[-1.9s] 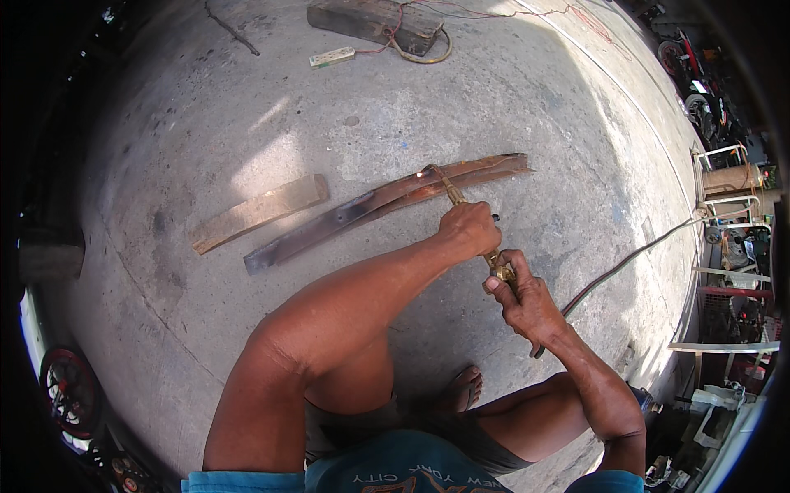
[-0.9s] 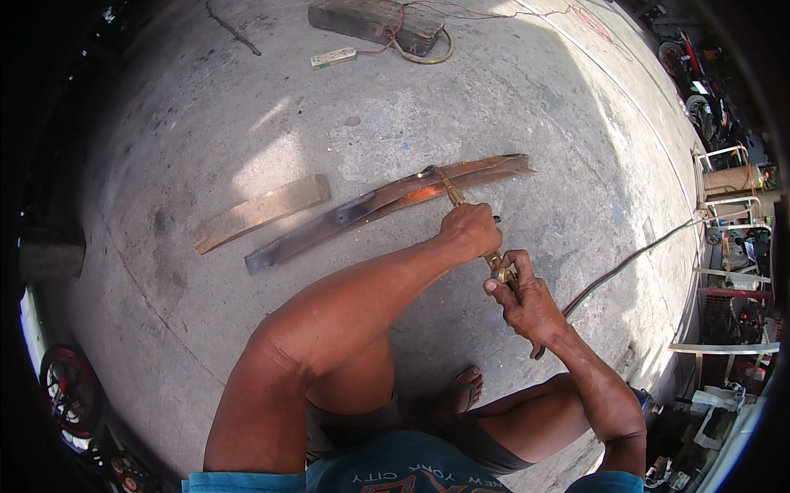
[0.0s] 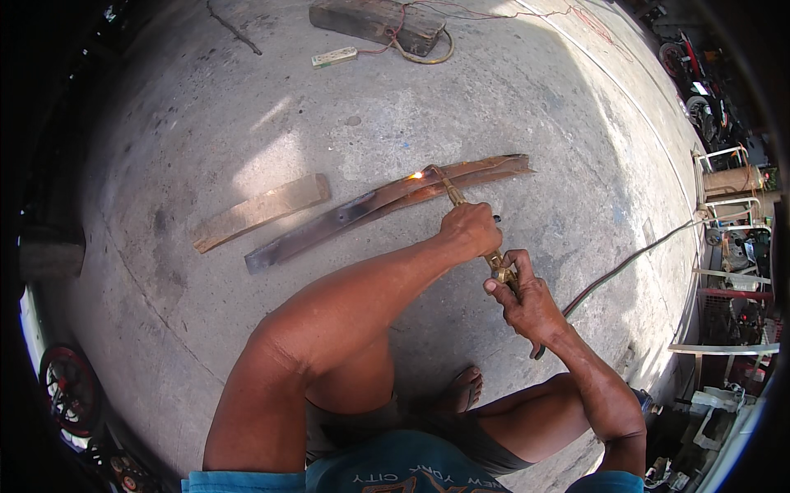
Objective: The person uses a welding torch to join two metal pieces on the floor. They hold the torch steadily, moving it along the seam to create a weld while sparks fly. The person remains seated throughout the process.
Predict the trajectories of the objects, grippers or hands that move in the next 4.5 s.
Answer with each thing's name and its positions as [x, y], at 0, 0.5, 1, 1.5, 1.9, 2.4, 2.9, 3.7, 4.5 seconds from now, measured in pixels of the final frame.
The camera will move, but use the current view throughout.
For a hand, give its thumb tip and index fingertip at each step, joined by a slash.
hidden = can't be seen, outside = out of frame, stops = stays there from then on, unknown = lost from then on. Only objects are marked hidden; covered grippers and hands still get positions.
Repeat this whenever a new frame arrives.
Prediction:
brass gas welding torch: [492, 258] [493, 257] [493, 258] [492, 258] [492, 258] [493, 259] [489, 263] [471, 262] [471, 266]
left hand: [491, 236]/[479, 230] [492, 236]/[479, 230] [491, 237]/[479, 231] [491, 237]/[478, 230] [490, 238]/[477, 230] [492, 237]/[478, 230] [488, 243]/[480, 238] [471, 244]/[465, 238] [471, 248]/[463, 244]
right hand: [491, 283]/[507, 267] [491, 283]/[506, 268] [491, 283]/[507, 268] [492, 282]/[502, 266] [493, 281]/[499, 265] [492, 283]/[506, 267] [487, 282]/[501, 272] [468, 293]/[486, 281] [466, 297]/[485, 284]

